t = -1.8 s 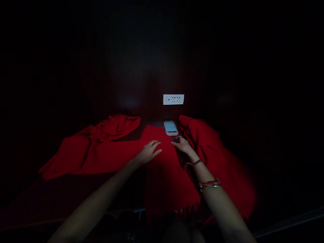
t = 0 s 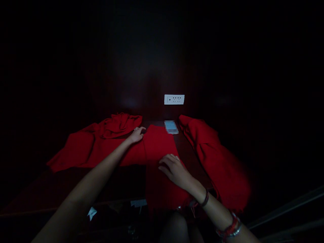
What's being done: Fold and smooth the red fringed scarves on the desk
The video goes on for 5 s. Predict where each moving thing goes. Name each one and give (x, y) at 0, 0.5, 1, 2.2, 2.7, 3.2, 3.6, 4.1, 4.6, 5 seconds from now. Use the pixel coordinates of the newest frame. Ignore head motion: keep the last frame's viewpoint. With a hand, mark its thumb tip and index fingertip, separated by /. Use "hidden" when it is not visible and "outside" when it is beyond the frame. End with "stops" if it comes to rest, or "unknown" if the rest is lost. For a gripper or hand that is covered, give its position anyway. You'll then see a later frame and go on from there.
red fringed scarf: (157, 152) (161, 157) (161, 158) (157, 159) (156, 160) (155, 159) (157, 158) (154, 161) (159, 157) (161, 154)
left hand: (143, 135)/(146, 131) (174, 136)/(172, 134) (170, 133)/(170, 130) (133, 141)/(126, 137) (132, 139)/(130, 133) (143, 136)/(143, 137) (127, 134)/(130, 134) (84, 139)/(82, 135) (151, 114)/(151, 111) (134, 129)/(137, 128)
right hand: (161, 167)/(159, 164) (181, 161)/(180, 151) (180, 157)/(180, 152) (144, 146)/(148, 136) (140, 146)/(143, 139) (146, 149)/(150, 139) (145, 147)/(150, 136) (143, 143)/(146, 134) (164, 125)/(169, 120) (173, 120)/(173, 117)

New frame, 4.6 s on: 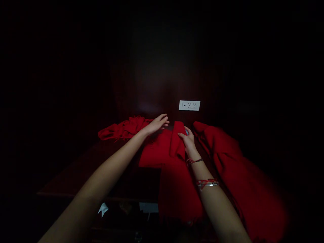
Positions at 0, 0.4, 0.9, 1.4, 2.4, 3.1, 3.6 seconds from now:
red fringed scarf: (172, 162) (174, 159) (179, 161) (183, 161) (186, 161) (182, 164) (183, 165)
left hand: (167, 118)/(167, 116) (150, 132)/(152, 131) (161, 141)/(163, 135) (163, 142)/(165, 134) (163, 145)/(164, 142) (159, 146)/(162, 139) (163, 143)/(164, 139)
right hand: (179, 130)/(184, 125) (189, 125)/(188, 122) (211, 118)/(212, 115) (218, 125)/(218, 120) (225, 121)/(219, 116) (184, 139)/(184, 138) (189, 139)/(188, 137)

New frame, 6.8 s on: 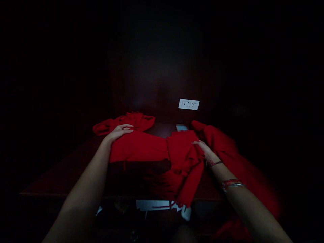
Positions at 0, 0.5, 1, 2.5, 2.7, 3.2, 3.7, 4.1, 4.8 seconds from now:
red fringed scarf: (167, 157) (171, 156) (173, 156) (171, 154) (172, 155) (173, 155) (173, 157) (173, 156) (174, 159)
left hand: (133, 130)/(133, 127) (135, 132)/(133, 125) (155, 153)/(158, 144) (169, 135)/(167, 136) (169, 139)/(166, 137) (161, 133)/(162, 130) (169, 146)/(167, 137) (171, 155)/(168, 143) (173, 153)/(171, 143)
right hand: (193, 144)/(192, 141) (188, 144)/(186, 138) (189, 146)/(189, 136) (181, 135)/(180, 136) (182, 135)/(181, 136) (184, 135)/(181, 129) (182, 143)/(180, 135) (179, 147)/(178, 141) (176, 149)/(176, 142)

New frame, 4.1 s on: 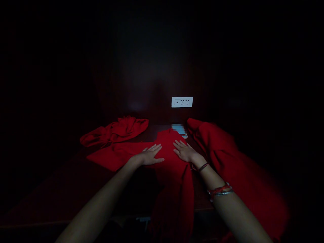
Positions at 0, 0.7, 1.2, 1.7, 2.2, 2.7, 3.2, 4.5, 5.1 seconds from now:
red fringed scarf: (168, 161) (169, 164) (169, 166) (172, 167) (173, 171) (172, 165) (173, 166) (169, 159) (169, 156)
left hand: (164, 160)/(162, 147) (166, 158)/(165, 147) (167, 160)/(163, 145) (166, 173)/(162, 157) (166, 177)/(166, 160) (169, 173)/(167, 157) (169, 176)/(168, 157) (161, 127)/(160, 127) (163, 129)/(165, 128)
right hand: (173, 150)/(172, 144) (170, 152)/(170, 145) (182, 166)/(184, 152) (193, 164)/(191, 154) (192, 168)/(186, 156) unknown

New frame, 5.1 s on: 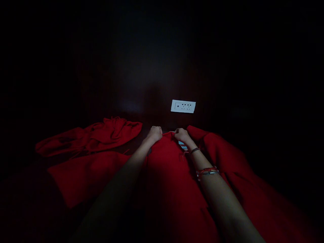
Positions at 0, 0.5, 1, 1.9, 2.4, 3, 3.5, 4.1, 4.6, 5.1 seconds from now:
red fringed scarf: (165, 172) (164, 174) (163, 175) (162, 188) (162, 193) (163, 194) (162, 192) (167, 188) (162, 191) (161, 193)
left hand: (159, 136)/(162, 136) (162, 138)/(161, 138) (160, 137)/(162, 138) (151, 147)/(150, 142) (100, 160)/(93, 153) (102, 117)/(109, 118) (108, 145)/(108, 139) (161, 161)/(164, 149) (155, 168)/(154, 161) (146, 166)/(146, 158)
right hand: (174, 137)/(174, 136) (173, 135)/(172, 134) (175, 134)/(172, 133) (162, 184)/(162, 163) (164, 178)/(162, 161) (166, 177)/(162, 164) (167, 180)/(162, 166) (174, 159)/(172, 151) (179, 159)/(177, 162) (182, 160)/(179, 159)

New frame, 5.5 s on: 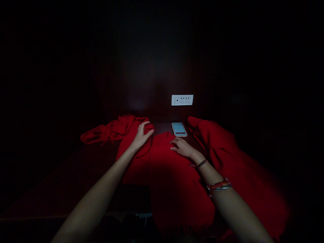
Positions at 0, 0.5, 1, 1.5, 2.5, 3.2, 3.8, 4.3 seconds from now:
red fringed scarf: (165, 166) (165, 166) (166, 168) (166, 167) (168, 170) (170, 174) stops
left hand: (151, 131)/(149, 122) (146, 132)/(150, 127) (158, 144)/(158, 136) (147, 141)/(143, 132) (166, 146)/(168, 148) (172, 147)/(171, 144) (172, 143)/(172, 132) (173, 144)/(173, 136)
right hand: (171, 148)/(169, 145) (172, 145)/(170, 146) (172, 140)/(171, 141) (172, 140)/(171, 142) (172, 139)/(171, 140) (176, 138)/(173, 139) stops

